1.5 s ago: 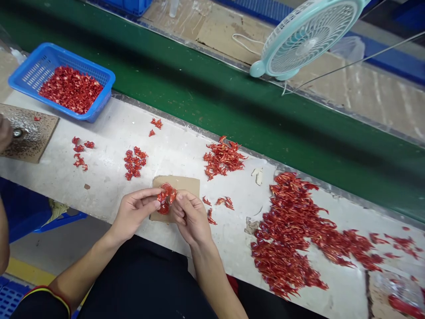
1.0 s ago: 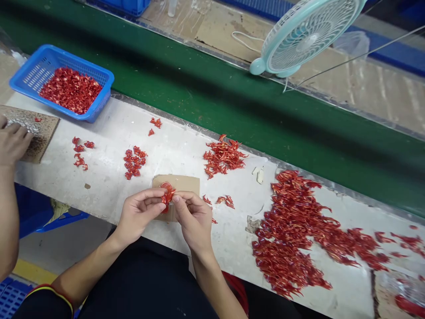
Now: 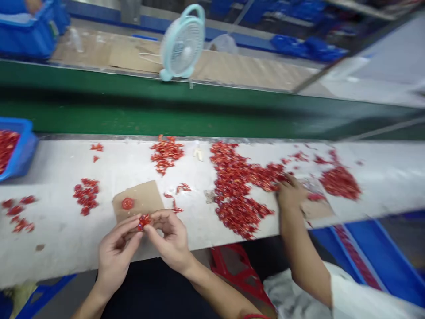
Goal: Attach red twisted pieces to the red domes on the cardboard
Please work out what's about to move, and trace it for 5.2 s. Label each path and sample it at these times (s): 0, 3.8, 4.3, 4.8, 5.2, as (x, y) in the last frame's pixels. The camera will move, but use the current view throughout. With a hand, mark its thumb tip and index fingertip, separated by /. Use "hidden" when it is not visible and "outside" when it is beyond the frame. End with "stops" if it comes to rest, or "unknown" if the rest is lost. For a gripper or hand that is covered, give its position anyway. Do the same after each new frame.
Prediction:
left hand: (140, 233)/(140, 221) (93, 197)/(84, 184) (99, 192)/(90, 180) stops
right hand: (146, 225)/(151, 219) (199, 212)/(197, 207) (217, 199)/(220, 189) (217, 192)/(216, 187) (214, 183)/(213, 174)

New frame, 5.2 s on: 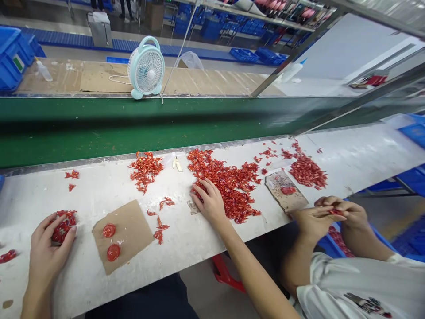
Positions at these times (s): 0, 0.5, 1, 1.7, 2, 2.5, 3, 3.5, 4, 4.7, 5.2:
red plastic body piece: hidden hidden hidden hidden hidden (56, 277) (58, 271) (62, 267) (58, 276) (66, 271) (79, 262)
small red twisted piece: hidden hidden hidden hidden hidden (173, 236) (171, 234) (173, 232) (169, 234) (164, 228) (161, 231)
left hand: (74, 227)/(65, 216) (73, 227)/(66, 216) (76, 224)/(65, 208) (82, 224)/(80, 216) (68, 234)/(63, 220) (62, 279)/(63, 265) (61, 272)/(66, 265) (59, 274)/(66, 262) (60, 278)/(61, 270) (69, 278)/(66, 268) (75, 262)/(79, 252)
right hand: (193, 194)/(192, 186) (188, 189)/(190, 176) (187, 214)/(185, 209) (161, 224)/(157, 223) (168, 232)/(167, 227) (173, 240)/(179, 242) (171, 237)/(174, 235) (174, 237)/(177, 237) (168, 238)/(175, 240) (162, 231)/(166, 230) (160, 230)/(163, 230)

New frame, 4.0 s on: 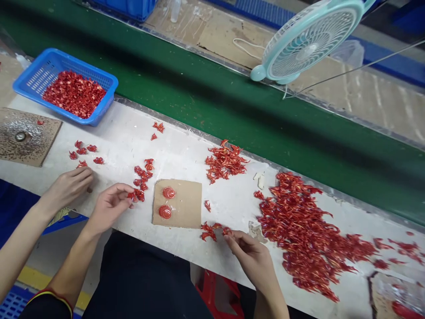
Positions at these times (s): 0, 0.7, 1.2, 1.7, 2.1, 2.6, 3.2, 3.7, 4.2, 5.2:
red plastic body piece: (131, 195) (146, 198) (152, 197) (155, 201) (151, 204) (154, 204) (163, 202) (174, 210) (178, 210) (261, 234)
small red twisted piece: (226, 231) (224, 222) (228, 224) (207, 209) (178, 190) (174, 192) (184, 204) (182, 208) (183, 208) (267, 237)
left hand: (133, 198)/(133, 192) (149, 205)/(145, 195) (152, 196)/(153, 189) (156, 204)/(157, 196) (155, 206)/(154, 201) (157, 208)/(158, 201) (161, 207)/(165, 194) (174, 217)/(174, 205) (175, 215)/(175, 204) (173, 202)/(173, 190)
right hand: (226, 234)/(227, 240) (224, 224)/(223, 225) (231, 224)/(229, 225) (208, 205)/(207, 210) (179, 193)/(179, 194) (174, 194)/(174, 195) (185, 201)/(184, 207) (185, 207)/(183, 212) (186, 210)/(183, 211) (262, 235)/(273, 240)

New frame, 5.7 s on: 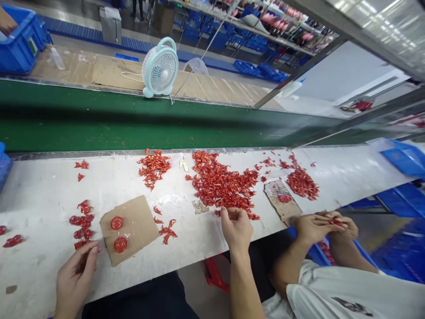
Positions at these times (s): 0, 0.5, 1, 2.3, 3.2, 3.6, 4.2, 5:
translucent glue bottle: hidden hidden (158, 196) (117, 242) (119, 238) (140, 218) (182, 159) (176, 151)
left hand: (96, 250)/(95, 242) (97, 252)/(98, 244) (98, 253)/(103, 246) (97, 255)/(103, 249) (96, 255)/(102, 249) (96, 256)/(101, 250) (95, 255)/(98, 247) (92, 253)/(95, 246)
right hand: (220, 206)/(224, 210) (172, 156)/(179, 158) (159, 201)/(165, 193) (123, 242)/(121, 232) (123, 235)/(124, 227) (144, 210)/(145, 210) (177, 167)/(183, 160) (175, 158)/(183, 148)

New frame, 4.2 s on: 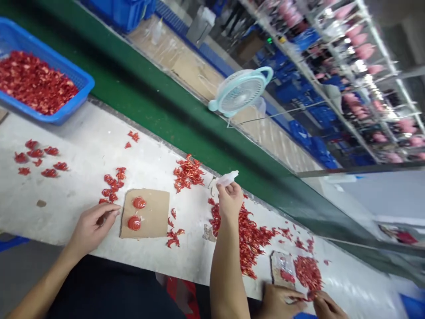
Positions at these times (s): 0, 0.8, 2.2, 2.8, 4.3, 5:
translucent glue bottle: (227, 179) (221, 167) stops
red plastic body piece: hidden hidden (102, 202) (99, 218) (139, 222) (143, 219)
small red twisted piece: hidden hidden hidden (154, 206) (146, 220) (147, 217)
left hand: (115, 214)/(119, 209) (114, 211)/(115, 206) (102, 206)/(104, 199) (102, 209)/(105, 209) (138, 227)/(139, 214) (141, 225)/(141, 213)
right hand: (217, 183)/(224, 180) (218, 174)/(229, 169) (186, 226)/(186, 233) (155, 206)/(153, 209) (150, 218)/(149, 223) (151, 219)/(149, 218)

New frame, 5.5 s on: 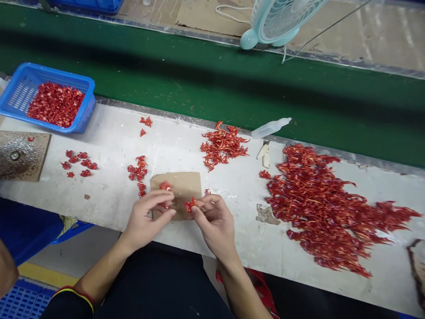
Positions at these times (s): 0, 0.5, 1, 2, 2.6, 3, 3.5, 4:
red plastic body piece: (189, 206) (288, 235) hidden hidden hidden hidden hidden hidden
small red twisted piece: (193, 203) (295, 237) hidden hidden hidden hidden hidden hidden
red plastic body piece: hidden (135, 174) (131, 175) (143, 197) (146, 198) (161, 198) (165, 200) (170, 203)
small red twisted piece: hidden hidden hidden (191, 194) (171, 189) (172, 198) (170, 198) (175, 200)
left hand: (171, 207)/(172, 196) (137, 177)/(137, 170) (132, 178)/(129, 170) (143, 201)/(144, 190) (146, 203)/(145, 193) (160, 203)/(159, 192) (164, 205)/(163, 193) (168, 209)/(168, 199)
right hand: (195, 206)/(204, 205) (290, 232)/(301, 241) (297, 226)/(305, 229) (193, 192)/(190, 198) (170, 189)/(171, 192) (174, 193)/(175, 199) (171, 196)/(170, 199) (174, 204)/(177, 202)

